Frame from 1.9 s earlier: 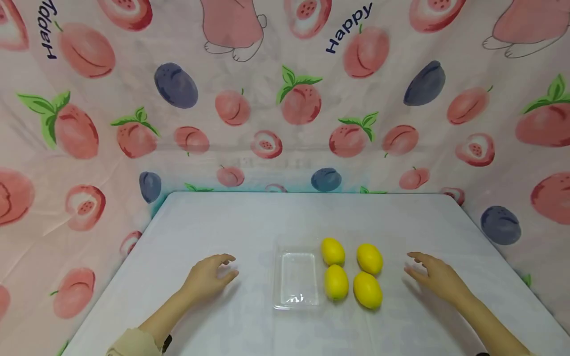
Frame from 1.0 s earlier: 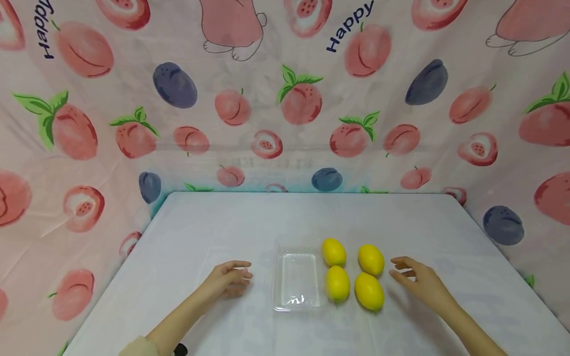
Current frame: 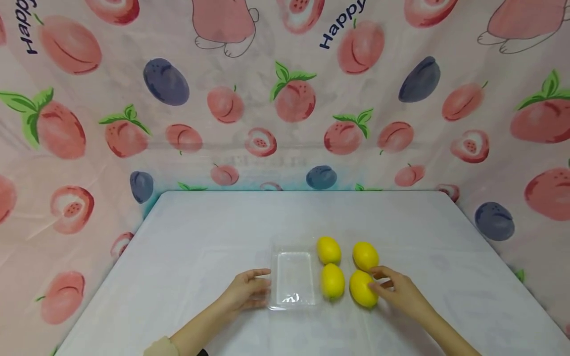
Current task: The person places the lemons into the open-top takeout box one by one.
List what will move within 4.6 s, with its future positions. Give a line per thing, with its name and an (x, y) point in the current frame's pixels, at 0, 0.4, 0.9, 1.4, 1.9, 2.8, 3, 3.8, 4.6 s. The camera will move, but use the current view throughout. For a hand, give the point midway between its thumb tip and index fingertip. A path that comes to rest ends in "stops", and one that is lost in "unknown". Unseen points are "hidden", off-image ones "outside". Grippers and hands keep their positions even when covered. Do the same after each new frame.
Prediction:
yellow lemon: (362, 289) (363, 289) (362, 289) (364, 282) (359, 271) (324, 250) (316, 250) (293, 250) (288, 256)
right hand: (368, 278) (365, 280) (362, 280) (364, 273) (359, 261) (324, 242) (316, 241) (293, 244) (290, 248)

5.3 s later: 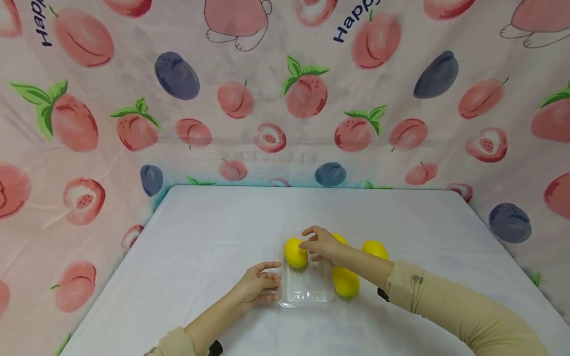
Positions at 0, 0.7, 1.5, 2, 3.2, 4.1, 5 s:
right hand: (303, 241) (311, 240) (336, 237) (351, 242) (357, 266) (348, 269) (348, 270)

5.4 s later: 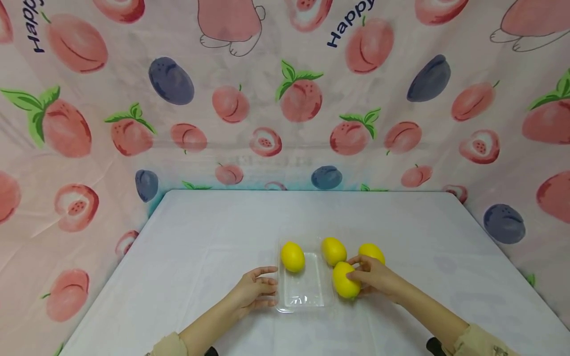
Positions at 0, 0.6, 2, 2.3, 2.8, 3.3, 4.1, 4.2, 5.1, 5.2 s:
yellow lemon: (346, 280) (347, 271) (328, 250) (325, 248) (316, 248) (312, 249) (311, 256) stops
right hand: (348, 271) (351, 261) (329, 241) (324, 237) (313, 239) (308, 242) (306, 254) (306, 253) (307, 248) (308, 247)

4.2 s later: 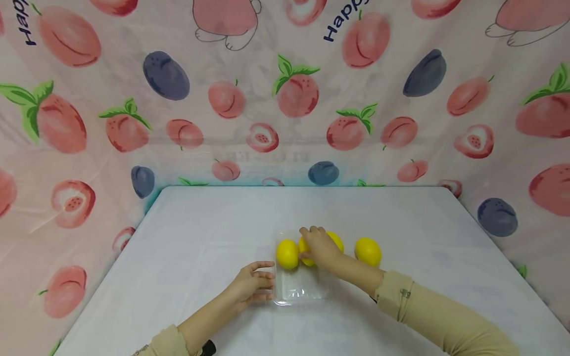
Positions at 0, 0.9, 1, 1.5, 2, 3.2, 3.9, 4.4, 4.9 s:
right hand: (303, 248) (304, 243) (305, 242) (311, 238) (321, 235) (329, 238) (328, 239) (328, 239) (331, 235)

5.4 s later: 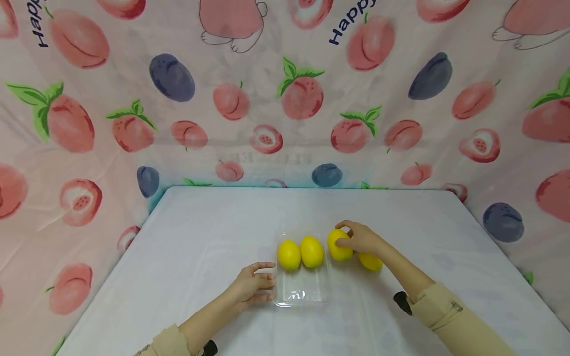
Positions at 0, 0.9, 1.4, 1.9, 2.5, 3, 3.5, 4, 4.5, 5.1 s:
yellow lemon: (339, 245) (326, 252) (310, 265) (295, 274) (293, 280) stops
right hand: (337, 237) (323, 242) (307, 255) (294, 264) (292, 270) (290, 270) (290, 275) (292, 277) (292, 277) (298, 274)

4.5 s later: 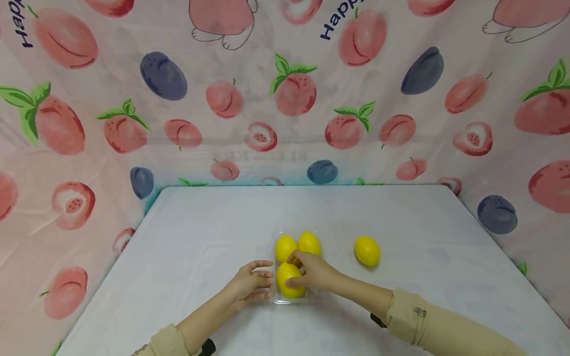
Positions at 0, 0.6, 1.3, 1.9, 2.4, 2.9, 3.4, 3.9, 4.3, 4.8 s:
yellow lemon: (367, 251) (367, 251) (367, 251) (367, 251) (367, 251) (367, 251) (366, 252) (359, 248) (350, 249) (330, 258)
right hand: (288, 274) (294, 271) (306, 256) (332, 237) (356, 222) (362, 232) (359, 243) (354, 237) (344, 237) (323, 245)

